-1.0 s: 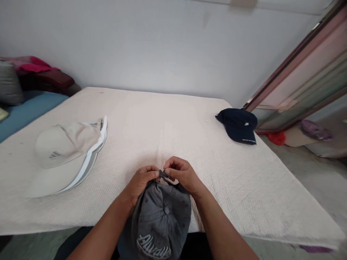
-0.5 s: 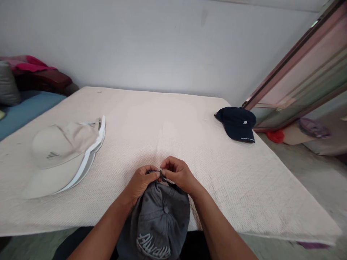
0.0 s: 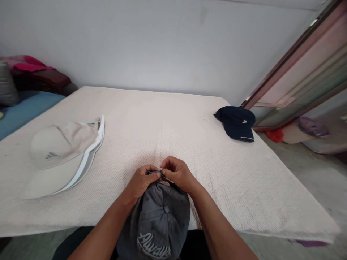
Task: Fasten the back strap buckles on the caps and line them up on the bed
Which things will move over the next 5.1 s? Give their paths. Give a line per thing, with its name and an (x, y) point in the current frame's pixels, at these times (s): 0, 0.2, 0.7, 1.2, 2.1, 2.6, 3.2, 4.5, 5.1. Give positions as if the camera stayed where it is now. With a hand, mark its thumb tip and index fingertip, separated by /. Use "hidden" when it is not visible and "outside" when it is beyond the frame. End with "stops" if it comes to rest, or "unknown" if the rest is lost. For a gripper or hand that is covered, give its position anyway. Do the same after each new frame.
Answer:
left hand: (162, 173)/(160, 173) (163, 173)/(160, 173) (163, 177)/(160, 174) (161, 175)/(159, 175) (159, 178)/(157, 179) (153, 177)/(150, 178) (158, 172)/(156, 177) (154, 177)/(160, 172) (151, 192)/(163, 184)
right hand: (162, 172)/(163, 169) (162, 173)/(163, 170) (163, 174)/(163, 170) (162, 173)/(163, 170) (163, 180)/(159, 175) (164, 176)/(164, 172) (165, 177)/(162, 172) (172, 163)/(170, 159) (176, 157)/(175, 154)

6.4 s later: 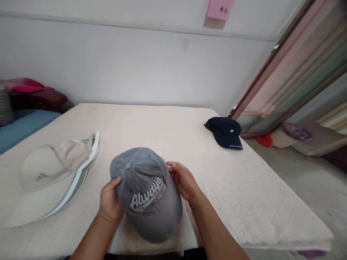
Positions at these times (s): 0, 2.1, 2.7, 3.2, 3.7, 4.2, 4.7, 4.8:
gray cap with Always lettering: (145, 191) (198, 134) stops
beige Adidas cap: (50, 170) (50, 170) (50, 170) (50, 170) (50, 170) (33, 170) (16, 154) (66, 150)
left hand: (124, 178)/(128, 167) (141, 178)/(144, 176) (113, 175)/(111, 174) (59, 202)/(53, 206) (27, 222)/(19, 230) (34, 199)/(29, 214) (64, 184)/(72, 190) (94, 187)/(99, 196)
right hand: (172, 163)/(169, 163) (215, 143)/(213, 142) (202, 160)/(203, 157) (192, 164)/(192, 163) (192, 164)/(191, 163) (193, 164)/(193, 162) (186, 166)/(188, 164) (172, 166)/(172, 167)

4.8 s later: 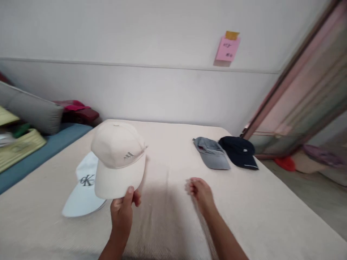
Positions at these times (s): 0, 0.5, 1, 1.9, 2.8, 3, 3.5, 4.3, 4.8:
beige Adidas cap: (119, 157) (174, 182) (159, 210) (166, 235) (169, 254) (167, 254) (169, 256) outside outside
left hand: (133, 189)/(136, 198) (181, 229)/(174, 216) unknown
right hand: (193, 179)/(192, 181) (205, 185)/(198, 174) (198, 225)/(192, 212) (191, 191)/(185, 187) (183, 188)/(178, 193) (178, 198)/(177, 211) (174, 208)/(178, 219) (171, 206)/(175, 212) (171, 205)/(174, 212)

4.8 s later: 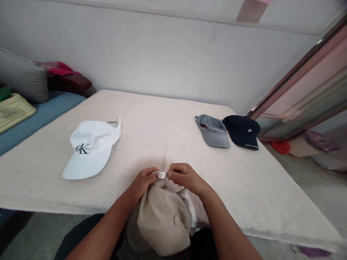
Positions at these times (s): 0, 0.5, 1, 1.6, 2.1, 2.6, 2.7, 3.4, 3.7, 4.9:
left hand: (161, 175)/(161, 175) (163, 177)/(163, 176) (161, 174)/(162, 171) (162, 175)/(163, 175) (162, 177)/(164, 176) (161, 177)/(164, 176) (161, 176)/(164, 175) (163, 180)/(161, 180) (164, 181)/(162, 179) (162, 175)/(163, 183)
right hand: (167, 175)/(170, 181) (170, 165)/(167, 168) (170, 162)/(167, 169) (170, 173)/(168, 170) (168, 175)/(167, 172) (169, 173)/(167, 175) (169, 173)/(170, 178) (168, 177)/(171, 182) (167, 177)/(166, 174) (166, 175)/(165, 176)

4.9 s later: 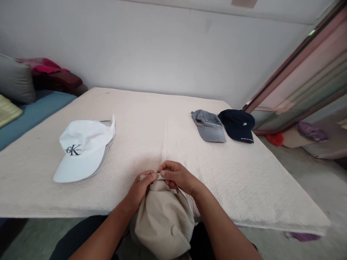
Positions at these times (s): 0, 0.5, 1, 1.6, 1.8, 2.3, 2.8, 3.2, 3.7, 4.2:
beige Adidas cap: (163, 220) (165, 200) (161, 184) (154, 150) (170, 123) (182, 120) stops
white CK cap: (83, 147) (83, 147) (83, 147) (83, 147) (83, 147) (83, 147) (83, 147) (83, 147) (82, 143) (88, 135)
left hand: (158, 174)/(158, 181) (147, 163)/(163, 166) (140, 155)/(148, 156) (126, 149)/(130, 146) (133, 150)/(137, 149) (135, 153)/(136, 152) (103, 164)/(99, 164) (76, 178)/(71, 185) (70, 168)/(69, 175) (93, 156)/(94, 162)
right hand: (161, 174)/(161, 174) (177, 159)/(173, 160) (191, 147)/(182, 150) (184, 154)/(178, 150) (192, 136)/(189, 133) (194, 132)/(196, 133) (178, 152)/(178, 151) (177, 152)/(176, 151) (177, 152)/(176, 151) (174, 151)/(173, 151)

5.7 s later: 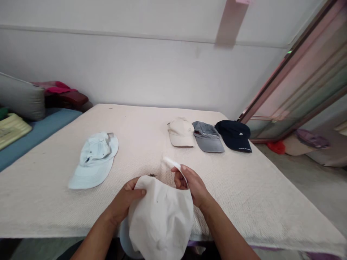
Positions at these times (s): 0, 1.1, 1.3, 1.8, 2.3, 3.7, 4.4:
white CK cap: (160, 217) (165, 225) stops
left hand: (147, 193)/(150, 182) (160, 185)/(162, 185) (160, 183)/(163, 186) (156, 182)/(160, 186) stops
right hand: (180, 167)/(174, 172) (168, 179)/(172, 182) (167, 177)/(171, 184) (169, 179)/(174, 184) stops

